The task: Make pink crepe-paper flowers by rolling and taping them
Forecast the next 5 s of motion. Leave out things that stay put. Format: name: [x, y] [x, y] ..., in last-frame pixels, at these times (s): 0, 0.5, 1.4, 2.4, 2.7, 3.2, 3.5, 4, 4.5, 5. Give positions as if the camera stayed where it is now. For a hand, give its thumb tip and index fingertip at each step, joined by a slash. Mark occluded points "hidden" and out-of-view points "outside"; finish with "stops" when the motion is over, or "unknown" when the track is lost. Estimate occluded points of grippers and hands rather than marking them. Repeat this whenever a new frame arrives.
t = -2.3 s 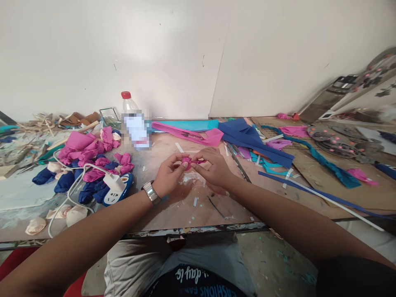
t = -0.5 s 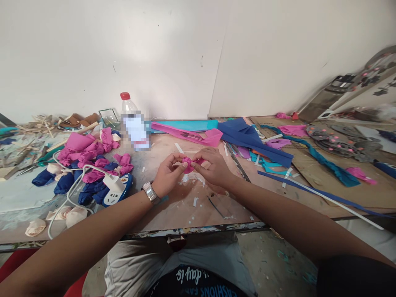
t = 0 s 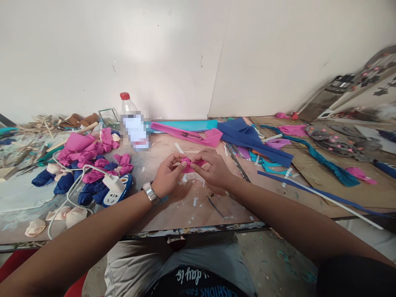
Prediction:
right hand: [190, 164]/[192, 165] [190, 164]/[192, 165] [190, 163]/[191, 163] [189, 164]/[193, 164] [190, 163]/[194, 164] [189, 166]/[184, 158] [191, 163]/[187, 157] [193, 161]/[194, 155] [193, 161]/[192, 157] [192, 165]/[189, 160]

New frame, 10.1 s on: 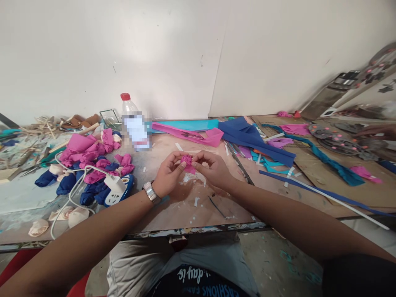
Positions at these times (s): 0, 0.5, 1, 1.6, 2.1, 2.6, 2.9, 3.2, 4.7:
left hand: [189, 162]/[189, 155] [189, 162]/[194, 154] [190, 161]/[188, 157] [194, 167]/[194, 165] [193, 165]/[195, 168] [191, 163]/[192, 167] [191, 164]/[191, 168] [191, 164]/[191, 170] [192, 166]/[189, 174]
right hand: [192, 162]/[193, 164] [191, 163]/[194, 157] [190, 164]/[189, 152] [190, 165]/[188, 161] [190, 163]/[189, 160] [189, 163]/[186, 160] [190, 161]/[187, 160] [189, 163]/[187, 162] [187, 167]/[186, 158]

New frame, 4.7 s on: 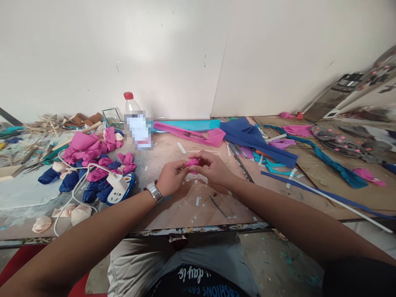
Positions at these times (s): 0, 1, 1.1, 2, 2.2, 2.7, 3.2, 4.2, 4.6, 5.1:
pink crepe-paper flower: [193, 164] [189, 159] [190, 159] [191, 161] [191, 162] [191, 162] [188, 160] [192, 158] [186, 157] [187, 157]
left hand: [194, 165]/[191, 174] [189, 158]/[190, 165] [190, 159]/[191, 164] [194, 164]/[191, 171] [194, 164]/[192, 171] [194, 164]/[191, 172] [193, 162]/[190, 169] [193, 162]/[193, 169] [190, 158]/[188, 167] [193, 161]/[191, 167]
right hand: [189, 167]/[188, 157] [190, 164]/[192, 168] [191, 164]/[192, 168] [193, 160]/[198, 159] [193, 161]/[196, 160] [194, 160]/[196, 160] [190, 168]/[193, 153] [193, 163]/[193, 148] [195, 165]/[192, 160] [193, 164]/[191, 164]

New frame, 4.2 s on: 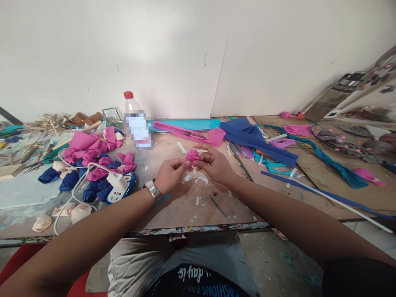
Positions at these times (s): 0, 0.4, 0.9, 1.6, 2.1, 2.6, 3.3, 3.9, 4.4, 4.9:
pink crepe-paper flower: [192, 158] [187, 157] [187, 157] [190, 160] [194, 161] [195, 166] [193, 168] stops
right hand: [193, 163]/[193, 148] [195, 165]/[192, 159] [193, 164]/[191, 164] [192, 164]/[195, 150] [192, 168]/[189, 159] [190, 168]/[194, 168] [192, 163]/[194, 164] [193, 164]/[191, 164] [193, 163]/[191, 162] [191, 164]/[193, 166]

